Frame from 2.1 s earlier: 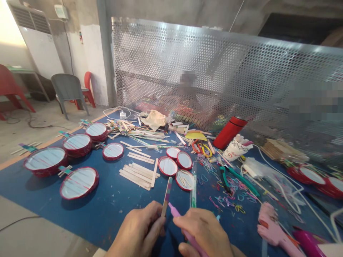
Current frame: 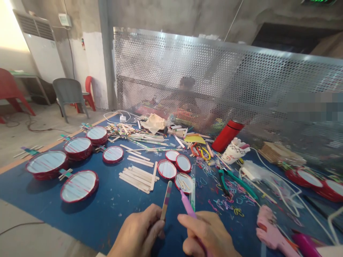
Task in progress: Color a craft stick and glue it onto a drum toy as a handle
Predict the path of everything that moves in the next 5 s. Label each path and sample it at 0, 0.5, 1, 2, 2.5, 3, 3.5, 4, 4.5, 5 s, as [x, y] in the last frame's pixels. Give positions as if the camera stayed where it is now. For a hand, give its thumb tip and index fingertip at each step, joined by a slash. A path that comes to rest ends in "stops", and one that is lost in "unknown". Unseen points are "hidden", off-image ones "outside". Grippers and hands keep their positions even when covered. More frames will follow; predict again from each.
right hand: [189, 238]/[182, 219] [183, 232]/[179, 226] [183, 234]/[179, 229] [183, 233]/[178, 229] [183, 233]/[178, 230] [182, 230]/[178, 228] [183, 232]/[178, 232] [183, 233]/[178, 231] [184, 234]/[179, 231] [184, 247]/[179, 232]

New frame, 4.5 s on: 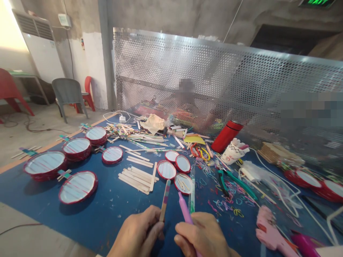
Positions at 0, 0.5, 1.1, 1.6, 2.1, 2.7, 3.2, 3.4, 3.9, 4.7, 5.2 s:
craft stick with colored stripes: [165, 201] [166, 201] [166, 201] [162, 200] [163, 208] [163, 208] [164, 211] [165, 211] [166, 211] [163, 213] [162, 214]
purple marker: [189, 222] [188, 223] [186, 223] [185, 223] [185, 223] [185, 223] [185, 223] [185, 223] [185, 223] [186, 222] [178, 220]
left hand: [163, 224]/[163, 231] [163, 223]/[164, 232] [161, 221]/[163, 231] [162, 221]/[164, 221] [160, 221]/[159, 232] [163, 220]/[160, 230] [162, 223]/[159, 232] [162, 224]/[160, 234] [160, 223]/[161, 234] [160, 224]/[158, 233] [160, 222]/[154, 233]
right hand: [183, 235]/[179, 233] [184, 249]/[178, 233] [183, 249]/[176, 234] [182, 244]/[176, 235] [178, 237]/[174, 233] [178, 237]/[175, 237] [178, 236]/[174, 236] [177, 236]/[174, 236] [178, 236]/[175, 238] [175, 223]/[172, 218] [171, 226]/[170, 227]

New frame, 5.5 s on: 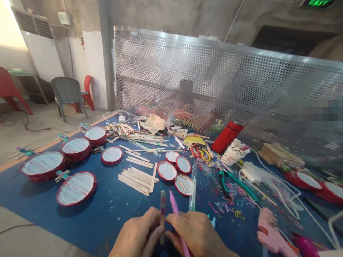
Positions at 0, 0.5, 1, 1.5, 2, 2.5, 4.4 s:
craft stick with colored stripes: [163, 216] [163, 215] [163, 214] [165, 216] [167, 212] [167, 212] [175, 218]
left hand: [160, 225]/[155, 236] [158, 226]/[156, 236] [159, 227]/[158, 233] [161, 228]/[161, 237] [162, 227]/[159, 240] [163, 230]/[161, 242] [164, 234]/[165, 245]
right hand: [171, 229]/[169, 227] [168, 235]/[167, 227] [166, 239]/[169, 229] [169, 248]/[169, 229] [167, 240]/[170, 230] [170, 242]/[172, 234] [172, 235]/[171, 231]

